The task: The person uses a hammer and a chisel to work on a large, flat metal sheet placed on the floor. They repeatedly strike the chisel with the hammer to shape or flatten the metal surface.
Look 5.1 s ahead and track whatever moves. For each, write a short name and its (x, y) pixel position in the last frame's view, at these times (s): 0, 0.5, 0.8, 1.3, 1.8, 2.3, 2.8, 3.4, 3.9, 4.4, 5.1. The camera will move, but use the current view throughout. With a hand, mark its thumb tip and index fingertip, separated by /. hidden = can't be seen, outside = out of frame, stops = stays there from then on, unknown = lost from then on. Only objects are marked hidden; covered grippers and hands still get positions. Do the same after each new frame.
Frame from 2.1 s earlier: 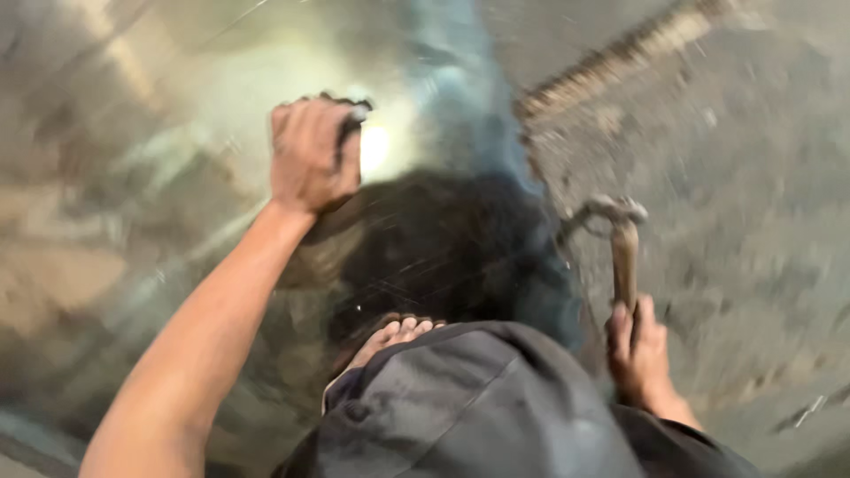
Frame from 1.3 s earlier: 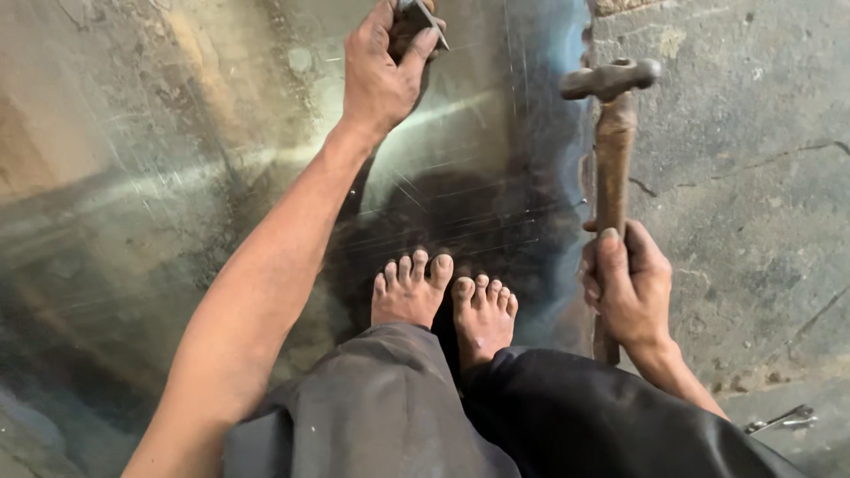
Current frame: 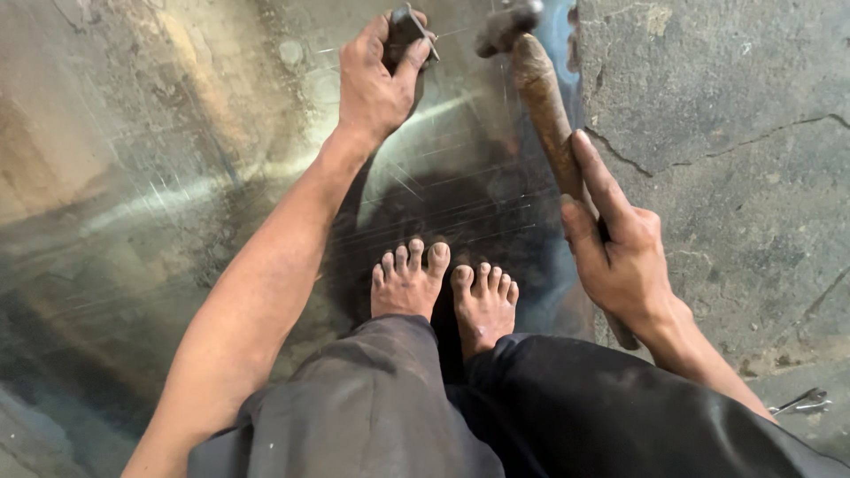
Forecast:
ball-peen hammer with wooden handle: (558, 139) (592, 144) (623, 168) (608, 159) (626, 159) (648, 149) (597, 145) (632, 156) (724, 161) (629, 145) (688, 159)
small steel chisel: (418, 31) (420, 53) (488, 51) (497, 61) (497, 43) (495, 43) (511, 60) (505, 45) (518, 32) (528, 49) (540, 46)
left hand: (427, 41)/(423, 25) (434, 49)/(430, 32) (490, 52)/(490, 36) (499, 75)/(503, 54) (497, 55)/(493, 35) (500, 55)/(499, 37) (511, 75)/(519, 44) (517, 60)/(517, 46) (520, 52)/(524, 33) (530, 60)/(536, 40) (538, 62)/(545, 44)
right hand: (577, 213)/(595, 143) (596, 197)/(620, 131) (617, 225)/(649, 169) (608, 238)/(642, 171) (624, 226)/(658, 167) (636, 239)/(690, 176) (598, 210)/(622, 142) (633, 242)/(669, 183) (695, 226)/(756, 172) (622, 218)/(653, 156) (660, 230)/(725, 168)

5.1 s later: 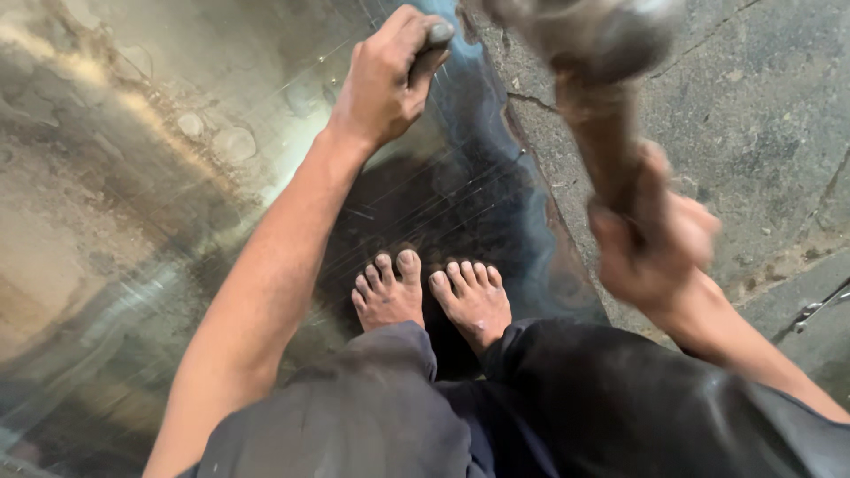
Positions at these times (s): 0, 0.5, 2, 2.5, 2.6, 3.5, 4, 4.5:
ball-peen hammer with wooden handle: (604, 126) (606, 115) (642, 117) (508, 114) (463, 129) (275, 194) (180, 217) (238, 208)
small steel chisel: (440, 35) (427, 7) (466, 20) (303, 116) (232, 166) (94, 194) (104, 192) (113, 221)
left hand: (444, 50)/(443, 32) (439, 14)/outside (468, 38)/(467, 17) (302, 116)/(292, 103) (236, 168)/(222, 156) (100, 192)/(96, 188) (119, 199)/(100, 191) (107, 225)/(112, 211)
right hand: (603, 203)/(639, 132) (612, 184)/(638, 117) (619, 184)/(649, 115) (521, 164)/(527, 101) (480, 169)/(475, 111) (319, 261)/(295, 186) (223, 247)/(165, 189) (287, 248)/(248, 193)

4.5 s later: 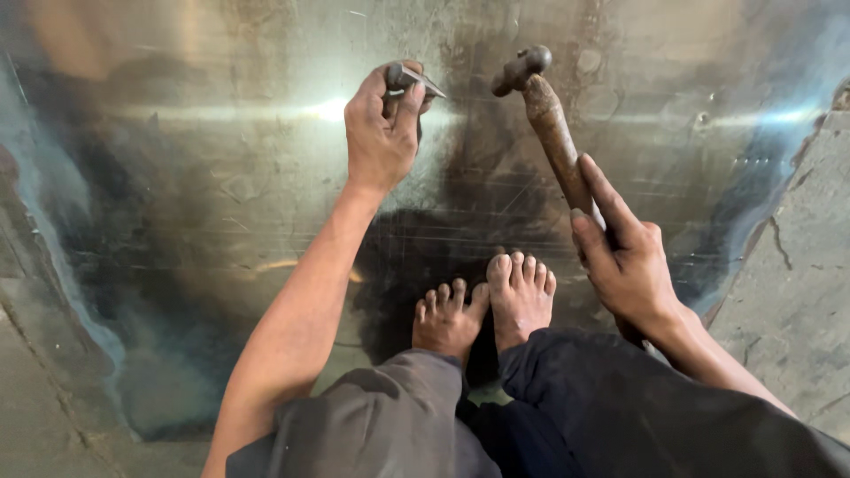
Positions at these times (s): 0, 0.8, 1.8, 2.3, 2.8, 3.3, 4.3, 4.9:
ball-peen hammer with wooden handle: (564, 159) (585, 149) (535, 188) (542, 164) (522, 170) (494, 179) (514, 183) (463, 193)
small steel chisel: (416, 80) (405, 85) (398, 115) (395, 117) (373, 112) (390, 131) (351, 153) (376, 166)
left hand: (416, 80)/(417, 70) (401, 83)/(398, 68) (413, 124)/(406, 106) (397, 120)/(392, 112) (384, 117)/(377, 105) (402, 127)/(396, 106) (360, 160)/(354, 146) (378, 173)/(374, 152)
right hand: (579, 220)/(593, 156) (599, 216)/(612, 147) (576, 253)/(581, 198) (578, 235)/(582, 170) (566, 243)/(565, 177) (548, 236)/(543, 176) (557, 248)/(551, 185) (526, 245)/(501, 180)

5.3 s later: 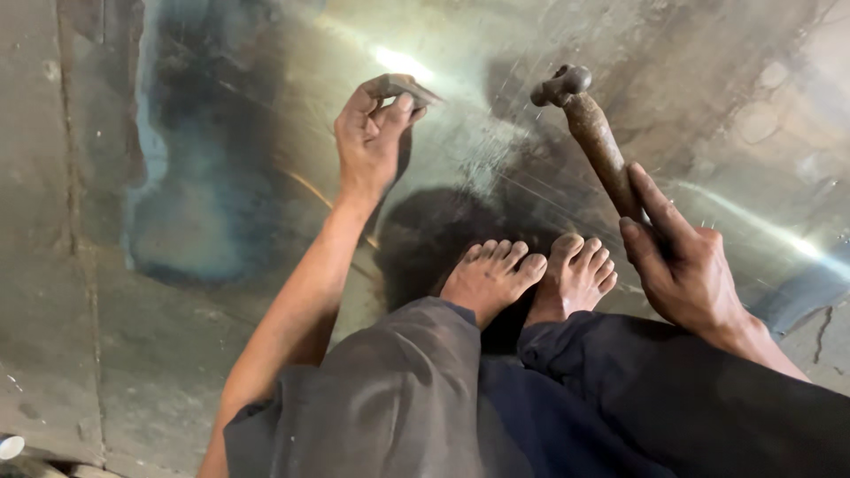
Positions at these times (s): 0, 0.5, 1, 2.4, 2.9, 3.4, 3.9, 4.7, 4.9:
ball-peen hammer with wooden handle: (604, 157) (568, 160) (523, 189) (313, 1) outside outside outside (272, 7) outside
small steel chisel: (413, 90) (401, 105) (428, 123) outside (210, 28) (204, 18) (211, 43) (198, 26) (209, 82)
left hand: (404, 100)/(403, 83) (407, 112)/(400, 94) (431, 131)/(428, 113) outside (214, 25)/(207, 16) (223, 27)/(202, 16) (220, 44)/(206, 35) (220, 34)/(199, 32) (212, 75)/(215, 73)
right hand: (629, 233)/(641, 170) (599, 232)/(606, 166) (561, 232)/(558, 172) (372, 40)/outside (409, 31)/outside (310, 36)/outside (397, 33)/outside (338, 47)/outside (390, 40)/outside

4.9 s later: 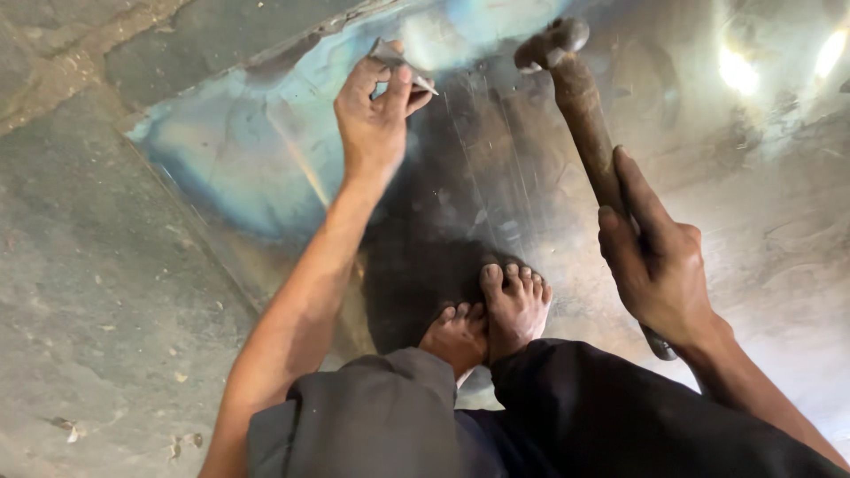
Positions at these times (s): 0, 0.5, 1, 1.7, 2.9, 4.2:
ball-peen hammer with wooden handle: (594, 153) (569, 151) (533, 150) (565, 152) (622, 99) (305, 124)
small steel chisel: (402, 66) (412, 69) (442, 77) (332, 2) (220, 94) (176, 103)
left hand: (415, 68)/(412, 63) (421, 74)/(414, 59) (446, 94)/(443, 76) (342, 7)/outside (217, 91)/(215, 79) (187, 104)/(175, 90)
right hand: (610, 222)/(627, 159) (585, 222)/(597, 155) (574, 212)/(576, 158) (581, 211)/(592, 150) (641, 160)/(654, 86) (345, 160)/(307, 95)

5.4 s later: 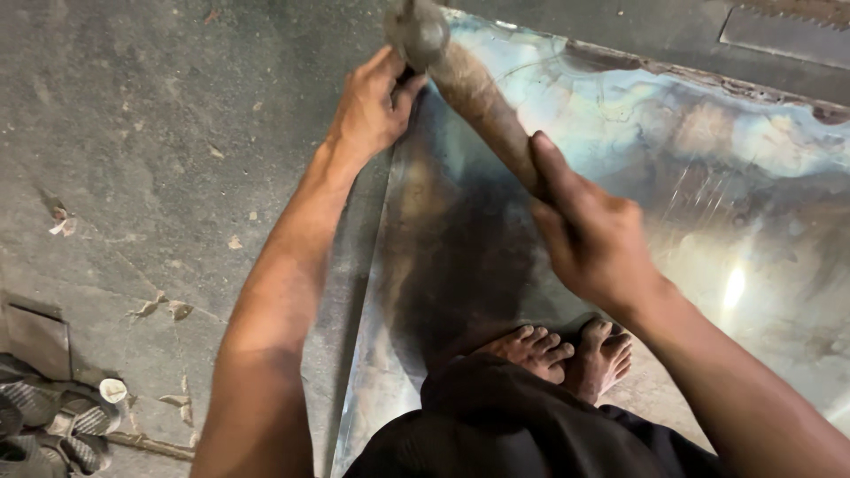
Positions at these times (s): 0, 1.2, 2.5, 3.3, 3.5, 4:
ball-peen hammer with wooden handle: (502, 130) (768, 355) outside (844, 306) outside outside
small steel chisel: (409, 66) (796, 88) (785, 108) (778, 127) (777, 127) (789, 142)
left hand: (419, 79)/(417, 59) (804, 93)/(802, 86) (785, 118)/(785, 109) (778, 138)/(779, 129) (777, 136)/(780, 129) (777, 156)/(791, 145)
right hand: (519, 188)/(518, 108) (752, 389)/(786, 363) (845, 326)/outside (823, 344)/outside (828, 340)/outside outside

